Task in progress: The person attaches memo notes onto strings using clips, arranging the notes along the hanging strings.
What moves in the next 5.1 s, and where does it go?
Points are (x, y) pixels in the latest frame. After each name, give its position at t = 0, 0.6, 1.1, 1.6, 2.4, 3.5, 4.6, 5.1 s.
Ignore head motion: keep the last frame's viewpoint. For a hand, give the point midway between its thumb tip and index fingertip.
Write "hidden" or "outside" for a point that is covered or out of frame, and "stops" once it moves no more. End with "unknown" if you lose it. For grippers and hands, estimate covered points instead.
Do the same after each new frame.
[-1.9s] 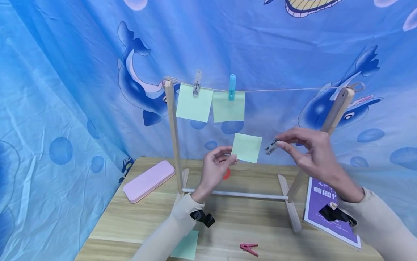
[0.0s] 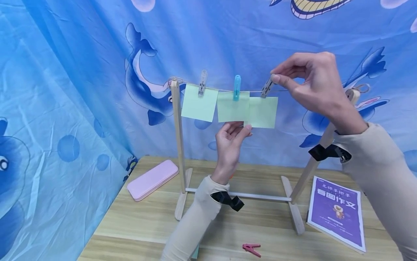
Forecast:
light green memo note: (196, 252) (196, 252) (196, 252) (196, 252) (196, 252) (196, 252) (196, 252) (197, 239)
left hand: (246, 125) (247, 121) (246, 121) (246, 122) (242, 138) (208, 191) (191, 237) (189, 242)
right hand: (271, 74) (269, 80) (268, 83) (267, 82) (295, 99) (267, 206) (255, 248) (253, 252)

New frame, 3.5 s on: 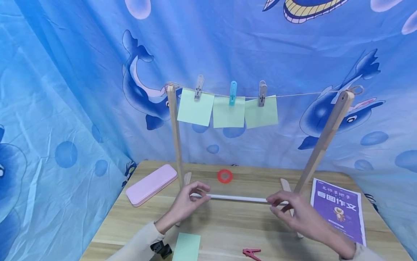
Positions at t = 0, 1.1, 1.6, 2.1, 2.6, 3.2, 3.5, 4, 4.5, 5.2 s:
light green memo note: (187, 247) (187, 247) (191, 244) (189, 247) (186, 246) (194, 242) (201, 235) (211, 222) (224, 220) (234, 199)
red clothespin: (251, 253) (251, 253) (251, 253) (252, 252) (254, 250) (259, 242) (263, 238) (269, 231) (275, 221) (280, 194)
left hand: (206, 195) (190, 242) (187, 247) (186, 248) (183, 250) (189, 238) (193, 235) (200, 222) (208, 216) (221, 200)
right hand: (266, 208) (255, 252) (252, 256) (253, 259) (255, 256) (256, 246) (260, 237) (266, 233) (270, 222) (278, 194)

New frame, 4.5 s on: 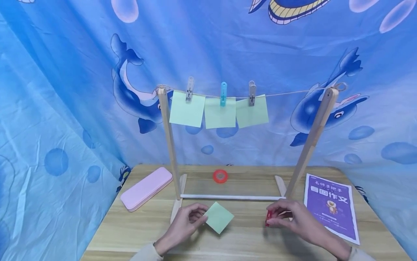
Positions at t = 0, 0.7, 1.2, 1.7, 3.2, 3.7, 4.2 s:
light green memo note: (218, 217) (231, 198) (243, 182) (251, 171) (276, 131) (282, 123) (283, 116)
red clothespin: (269, 217) (274, 191) (284, 164) (293, 150) (294, 102) (295, 85) (290, 87)
left hand: (205, 217) (217, 200) (228, 186) (236, 175) (260, 140) (267, 134) (267, 128)
right hand: (265, 219) (272, 191) (285, 166) (296, 149) (301, 94) (303, 75) (296, 77)

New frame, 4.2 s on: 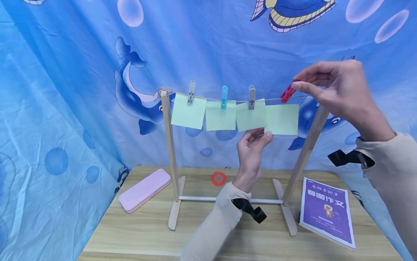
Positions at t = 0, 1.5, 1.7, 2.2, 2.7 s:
right hand: (295, 82) (285, 88) (283, 88) (285, 90) (298, 91)

